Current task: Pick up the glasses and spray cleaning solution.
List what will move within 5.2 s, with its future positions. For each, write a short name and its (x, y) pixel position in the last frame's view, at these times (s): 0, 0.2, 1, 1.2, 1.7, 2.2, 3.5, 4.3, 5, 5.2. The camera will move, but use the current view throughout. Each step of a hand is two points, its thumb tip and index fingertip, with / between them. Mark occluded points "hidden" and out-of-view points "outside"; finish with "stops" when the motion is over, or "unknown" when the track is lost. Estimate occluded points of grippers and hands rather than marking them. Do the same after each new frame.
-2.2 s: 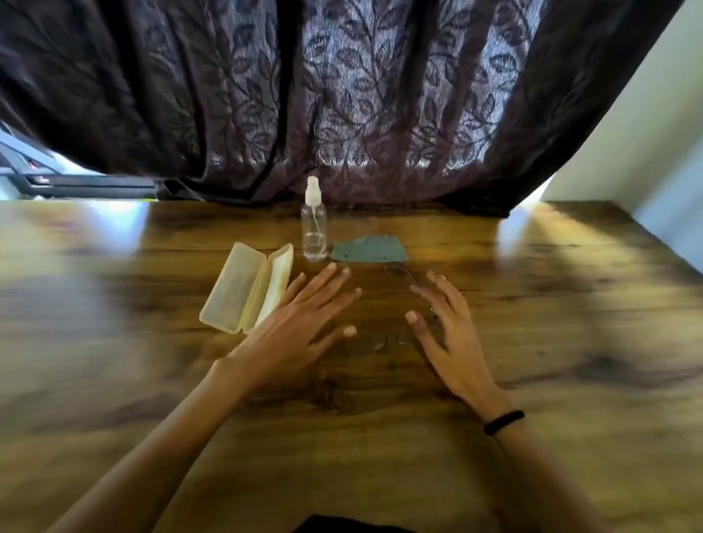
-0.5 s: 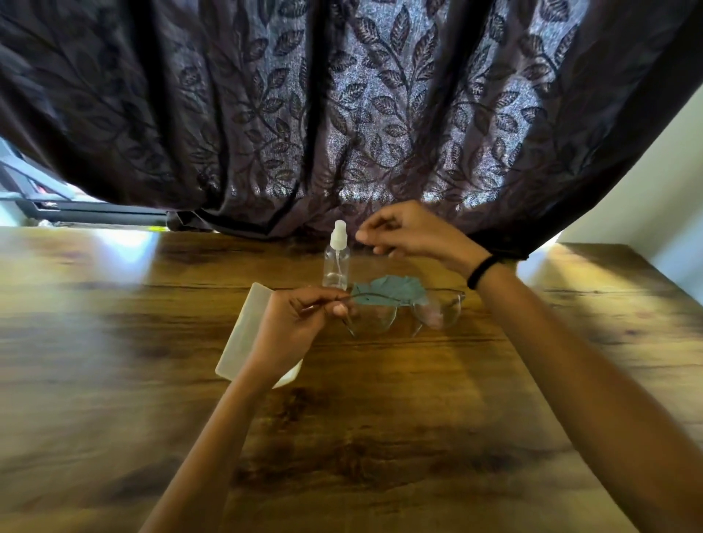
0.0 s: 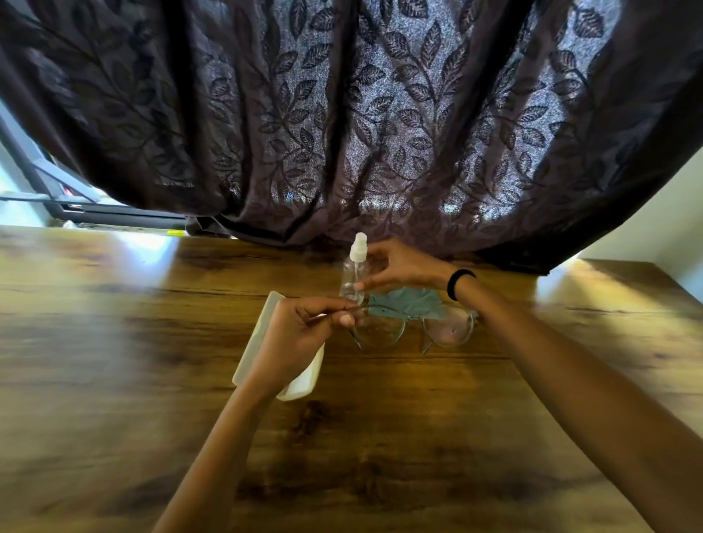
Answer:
clear-framed eyeglasses: (413, 319) (412, 319) (417, 311) (413, 313) (420, 315) (424, 317) (427, 319) (409, 297) (403, 294) (420, 323)
clear spray bottle with white nozzle: (355, 273) (365, 254) (483, 343) (442, 397) (434, 411) (485, 390) (518, 383) (525, 389) stops
left hand: (352, 317)/(363, 299) (350, 315)/(360, 305) (359, 314)/(369, 301) (360, 316)/(371, 303) (358, 314)/(374, 301) (368, 316)/(378, 304) (368, 318)/(377, 300) (345, 306)/(353, 289) (347, 301)/(354, 280) (352, 286)/(361, 268)
right hand: (352, 289)/(344, 266) (360, 265)/(356, 242) (445, 316)/(488, 238) (405, 367)/(422, 300) (396, 378)/(410, 317) (448, 353)/(476, 297) (476, 347)/(541, 304) (505, 303)/(503, 282) (491, 269)/(472, 254) (475, 278)/(451, 260)

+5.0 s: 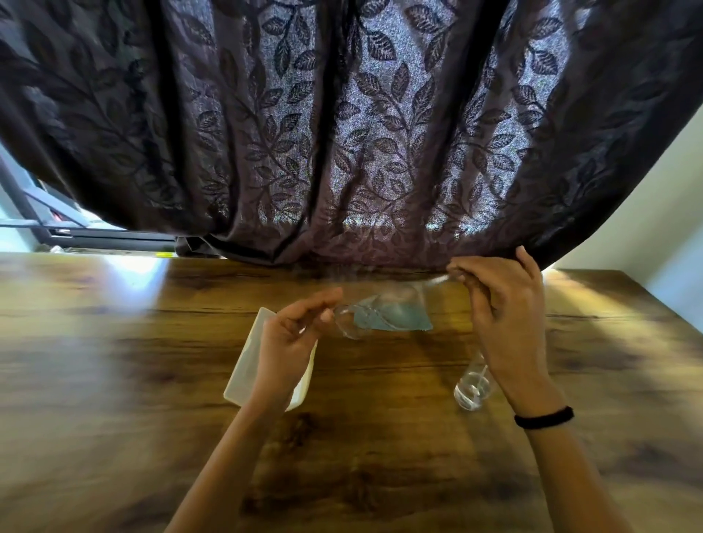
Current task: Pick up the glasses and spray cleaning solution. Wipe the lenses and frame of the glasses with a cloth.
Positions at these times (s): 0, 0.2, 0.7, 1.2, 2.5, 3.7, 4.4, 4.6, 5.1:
clear-framed eyeglasses: (387, 303) (403, 330) (375, 329) (355, 312) (364, 317) (356, 309) (344, 301) stops
clear spray bottle with white nozzle: (481, 375) (481, 375) (481, 375) (481, 375) (413, 353) (476, 348) stops
green cleaning cloth: (393, 316) (393, 316) (393, 316) (393, 316) (393, 316) (393, 316) (393, 316) (372, 312) (357, 303)
left hand: (334, 312)/(340, 292) (338, 296)/(346, 280) (355, 332)/(355, 311) (317, 317)/(311, 305) (326, 323)/(324, 299) (322, 317)/(314, 296) (311, 312)/(303, 294) (307, 311)/(297, 291) (305, 310)/(297, 291)
right hand: (466, 278)/(448, 264) (452, 286)/(430, 271) (422, 300)/(398, 274) (482, 337)/(526, 303) (390, 331)/(401, 290) (465, 328)/(505, 299) (397, 308)/(390, 299) (396, 309)/(391, 303) (386, 298)/(382, 302)

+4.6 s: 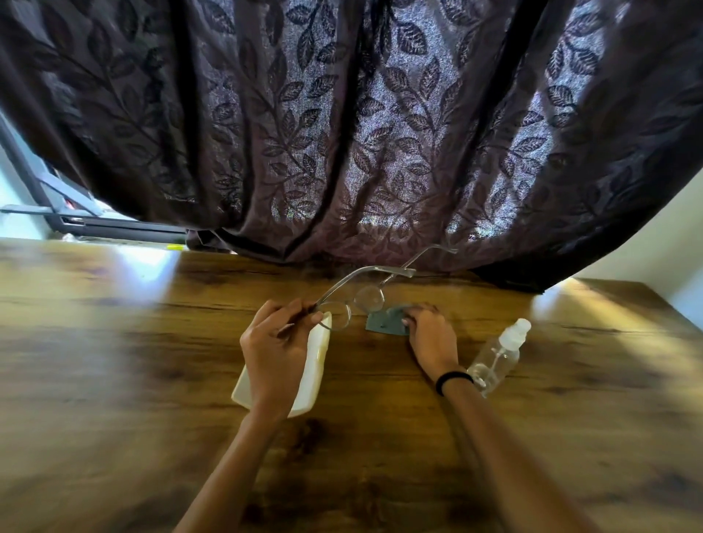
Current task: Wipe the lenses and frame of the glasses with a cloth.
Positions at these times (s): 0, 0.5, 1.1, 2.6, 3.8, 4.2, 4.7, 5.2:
green cleaning cloth: (392, 321) (385, 317) (385, 325) (357, 322) (360, 363) (404, 325) (392, 326) (402, 340)
left hand: (320, 314)/(310, 293) (318, 313)/(310, 293) (320, 312)/(312, 295) (315, 309)/(310, 288) (305, 307)/(300, 288) stops
right hand: (409, 314)/(403, 307) (401, 303)/(396, 307) (402, 308)/(392, 299) (342, 305)/(337, 296) (345, 330)/(334, 316) (403, 291)/(398, 283) (375, 306)/(367, 296) (389, 310)/(384, 302)

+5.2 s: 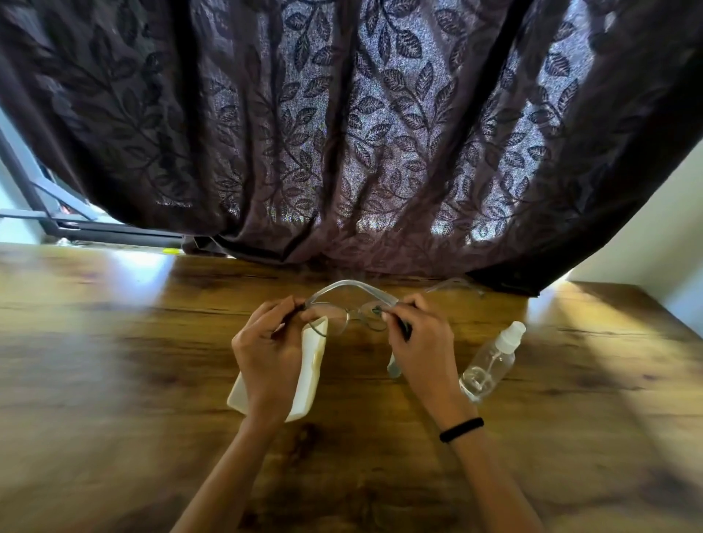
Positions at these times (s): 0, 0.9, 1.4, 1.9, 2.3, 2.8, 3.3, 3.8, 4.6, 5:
clear-framed eyeglasses: (353, 313) (351, 313) (352, 313) (356, 312) (367, 315) (397, 321) (378, 342) (346, 325) (396, 313) (380, 297)
green cleaning cloth: (397, 344) (383, 344) (395, 355) (410, 373) stops
left hand: (305, 312)/(299, 287) (304, 310)/(299, 290) (305, 311)/(300, 290) (304, 310)/(306, 296) (312, 311)/(315, 299) (326, 299)/(312, 272) (371, 321)/(375, 295) (332, 297)/(336, 286) (312, 304)/(343, 285) (304, 299)/(309, 290)
right hand: (386, 313)/(381, 306) (370, 317)/(359, 304) (385, 325)/(375, 312) (409, 341)/(404, 336) (422, 302)/(418, 289) (420, 283)/(418, 270) (394, 311)/(387, 300) (414, 324)/(410, 317) (392, 319)/(395, 300) (400, 312)/(416, 274)

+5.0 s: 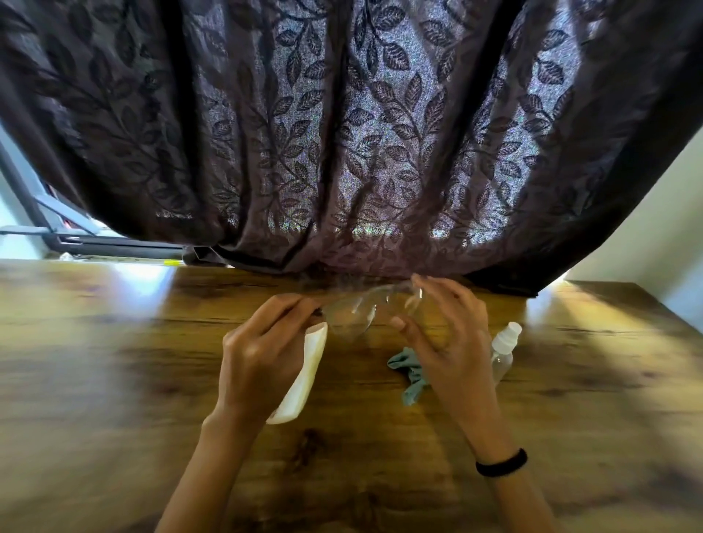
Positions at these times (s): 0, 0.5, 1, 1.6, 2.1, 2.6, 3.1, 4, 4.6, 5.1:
clear-framed eyeglasses: (376, 301) (369, 288) (372, 284) (373, 274) (368, 275) (362, 277) (364, 270) (364, 288) stops
green cleaning cloth: (410, 373) (402, 369) (361, 315) (375, 310) (380, 319) (376, 320) (348, 312) (382, 294) (386, 321) (396, 334)
left hand: (301, 305)/(306, 297) (299, 310)/(301, 298) (325, 305)/(321, 303) (319, 301)/(318, 297) (313, 305)/(313, 296) (301, 309)/(305, 296) (313, 301)/(315, 296) (307, 315)/(314, 297) (311, 307)/(311, 294) (305, 301)/(308, 290)
right hand: (396, 316)/(410, 278) (404, 369)/(395, 357) (355, 305)/(356, 278) (367, 299)/(362, 278) (376, 298)/(370, 274) (375, 302)/(367, 279) (348, 315)/(334, 285) (386, 294)/(376, 273) (383, 297)/(378, 275) (397, 302)/(396, 280)

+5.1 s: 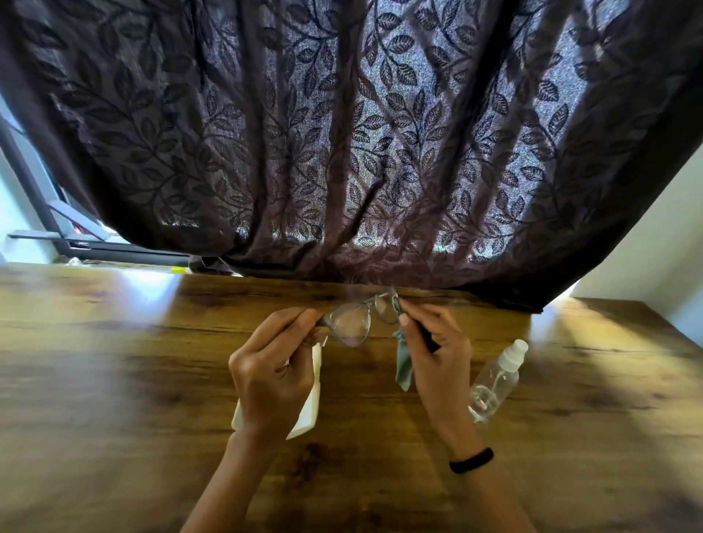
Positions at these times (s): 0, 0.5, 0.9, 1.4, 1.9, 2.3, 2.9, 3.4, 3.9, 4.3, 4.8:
clear-framed eyeglasses: (370, 307) (369, 307) (368, 309) (373, 308) (371, 294) (348, 276) (337, 280) (359, 293) (354, 308) (332, 299) (343, 307)
green cleaning cloth: (404, 352) (390, 339) (404, 349) (403, 330) (417, 323) (399, 341) (380, 383) (417, 326) (403, 354) (378, 400) (407, 350)
left hand: (312, 314)/(315, 303) (314, 323)/(321, 306) (310, 318)/(315, 300) (298, 310)/(301, 287) (305, 309)/(317, 290) (291, 301)/(299, 292) (281, 299)/(287, 288) (301, 313)/(311, 304) (297, 312)/(306, 312) (272, 304)/(282, 305) (287, 306)/(295, 306)
right hand: (402, 316)/(402, 294) (387, 305)/(385, 282) (401, 315)/(399, 302) (407, 307)/(399, 293) (420, 298)/(413, 283) (402, 317)/(390, 312) (379, 354)/(368, 348) (412, 301)/(402, 290) (395, 331)/(393, 317) (367, 380)/(368, 363) (399, 341)/(403, 331)

